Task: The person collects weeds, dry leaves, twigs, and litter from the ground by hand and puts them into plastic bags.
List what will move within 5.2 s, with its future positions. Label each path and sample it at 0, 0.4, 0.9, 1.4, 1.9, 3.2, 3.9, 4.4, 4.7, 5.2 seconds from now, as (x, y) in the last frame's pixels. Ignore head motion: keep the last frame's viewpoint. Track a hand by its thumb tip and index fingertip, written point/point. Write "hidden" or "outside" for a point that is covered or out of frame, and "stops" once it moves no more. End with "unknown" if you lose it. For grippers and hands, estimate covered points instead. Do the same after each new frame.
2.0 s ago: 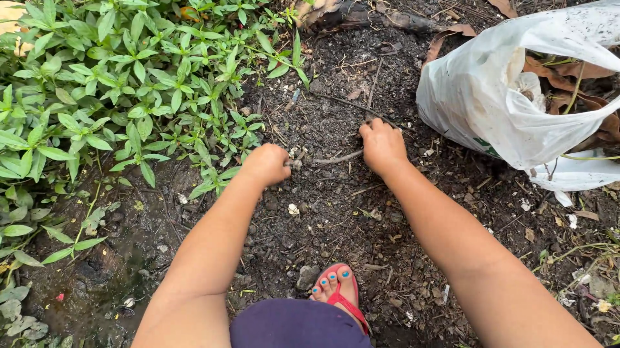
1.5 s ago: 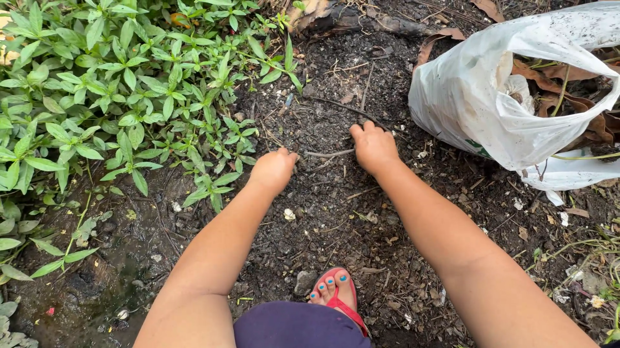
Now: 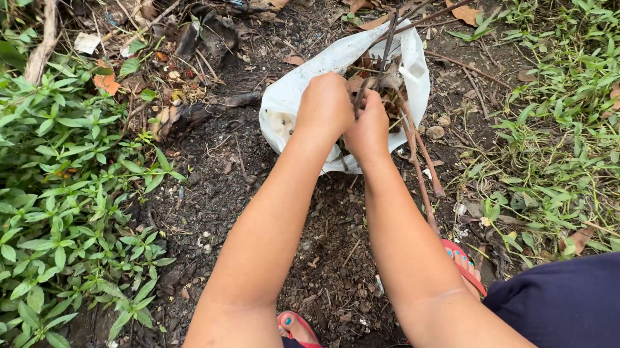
white plastic bag of yard waste: (349, 92) (362, 94) (378, 94) (374, 99) (365, 99) (304, 118) (255, 128) stops
thin black twig: (387, 46) (393, 55) (401, 41) (401, 41) (401, 41) (401, 41) hidden hidden hidden hidden
left hand: (344, 101)/(342, 97) (338, 99)/(352, 87) (337, 111)/(334, 108) (316, 81)/(324, 68) (319, 52)/(329, 37) (260, 68)/(263, 66) (469, 207)/(469, 199) (395, 199)/(397, 194) (415, 181)/(417, 168) (407, 190)/(409, 183)
right hand: (353, 105)/(365, 88) (368, 111)/(382, 92) (339, 127)/(351, 100) (329, 125)/(341, 125) (419, 76)/(434, 64) unknown

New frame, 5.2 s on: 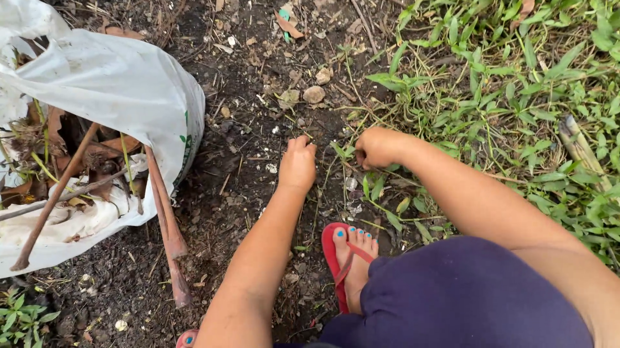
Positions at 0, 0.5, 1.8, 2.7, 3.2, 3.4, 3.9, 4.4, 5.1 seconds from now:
handful of dry leaf and bark scraps: hidden (356, 162) (383, 122) (377, 108) (342, 112) (331, 113) (301, 117) (284, 120) (287, 112)
short straight gray twig: (364, 24) (364, 24) (364, 24) (364, 24) (378, 10) (374, 12) (339, 11) (301, 10) (270, 102)
small orange-brown dry leaf: (288, 26) (288, 26) (288, 26) (288, 26) (288, 26) (288, 26) (288, 26) (304, 46) (299, 126)
left hand: (311, 158)/(313, 150) (348, 172)/(359, 166) (370, 114)/(380, 112) (381, 90)/(383, 99) (335, 88)/(341, 104) (314, 88)/(327, 104) (288, 94)/(302, 108) (267, 99)/(286, 108) (285, 106)/(291, 108)
right hand: (366, 166)/(362, 161) (371, 188)/(370, 175) (393, 94)/(397, 84) (384, 107)/(384, 106) (383, 49)/(386, 41) (387, 49)/(385, 41) (319, 33)/(315, 19) (312, 60)/(305, 59) (325, 68)/(330, 64)

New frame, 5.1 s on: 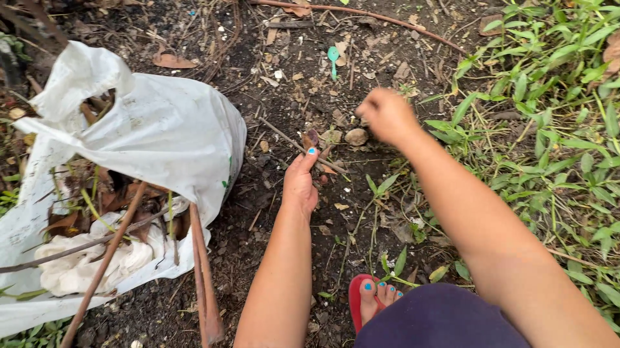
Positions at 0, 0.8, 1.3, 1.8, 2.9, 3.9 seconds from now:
handful of dry leaf and bark scraps: (315, 155) (319, 153) (313, 156) (308, 165) (287, 187) (252, 200)
short straight gray twig: (298, 146) (297, 139) (287, 148) (284, 154) (259, 177) (233, 197)
small teal plastic spoon: (333, 59) (333, 59) (333, 59) (330, 49) (300, 206) (255, 204)
left hand: (313, 149)/(319, 151) (316, 147)/(318, 144) (307, 146)/(309, 145) (306, 155)/(307, 154) (289, 182)/(287, 177) (262, 203)/(257, 197)
right hand: (359, 113)/(364, 108) (332, 135)/(335, 118) (323, 129)/(324, 120) (331, 74)/(327, 58) (288, 163)/(289, 160) (275, 190)/(263, 170)

